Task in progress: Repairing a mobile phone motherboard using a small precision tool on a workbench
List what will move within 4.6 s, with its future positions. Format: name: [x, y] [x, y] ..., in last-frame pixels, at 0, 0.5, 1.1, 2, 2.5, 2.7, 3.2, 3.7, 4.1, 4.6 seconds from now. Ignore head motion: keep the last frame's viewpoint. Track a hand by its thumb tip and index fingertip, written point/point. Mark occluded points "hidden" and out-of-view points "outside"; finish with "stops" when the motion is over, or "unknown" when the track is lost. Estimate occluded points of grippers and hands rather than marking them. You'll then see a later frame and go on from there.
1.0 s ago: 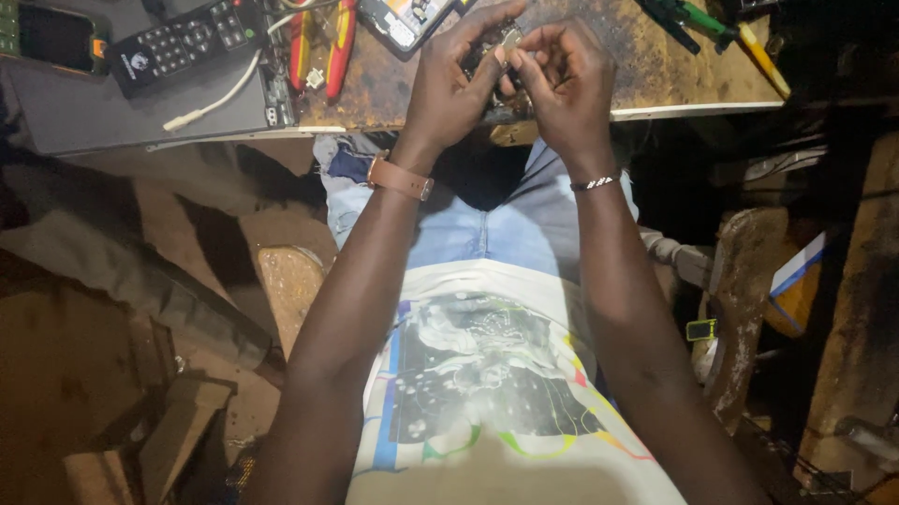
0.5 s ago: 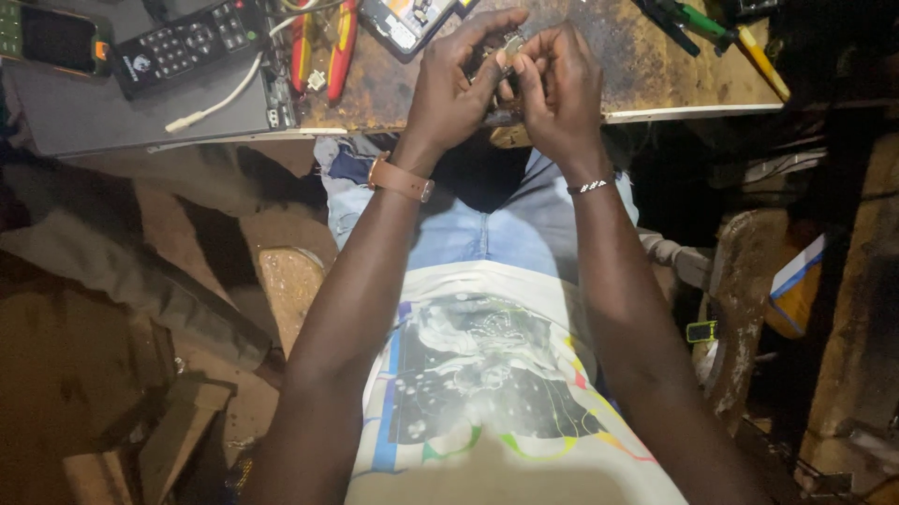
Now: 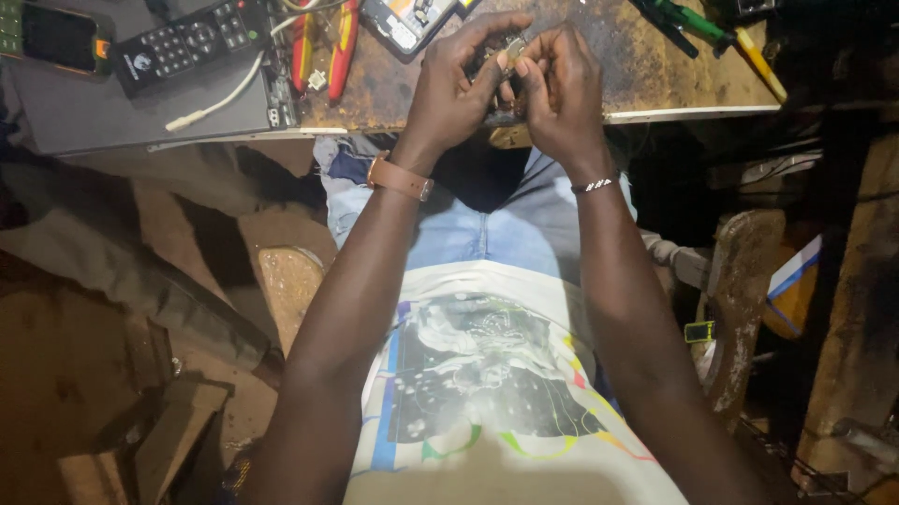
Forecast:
left hand: [506, 51]/[527, 21] [505, 53]/[528, 20] [506, 56]/[523, 5] [507, 49]/[530, 14] [506, 55]/[528, 17] [507, 51]/[529, 19] [496, 40]/[514, 10] [515, 49]/[519, 15] [496, 31]/[519, 23] [459, 28]/[492, 40]
right hand: [523, 55]/[531, 68] [522, 54]/[530, 68] [514, 53]/[522, 51] [520, 57]/[526, 70] [520, 59]/[525, 72] [521, 60]/[526, 73] [539, 50]/[544, 51] [561, 41]/[565, 38] [548, 40]/[549, 42] [566, 28]/[574, 29]

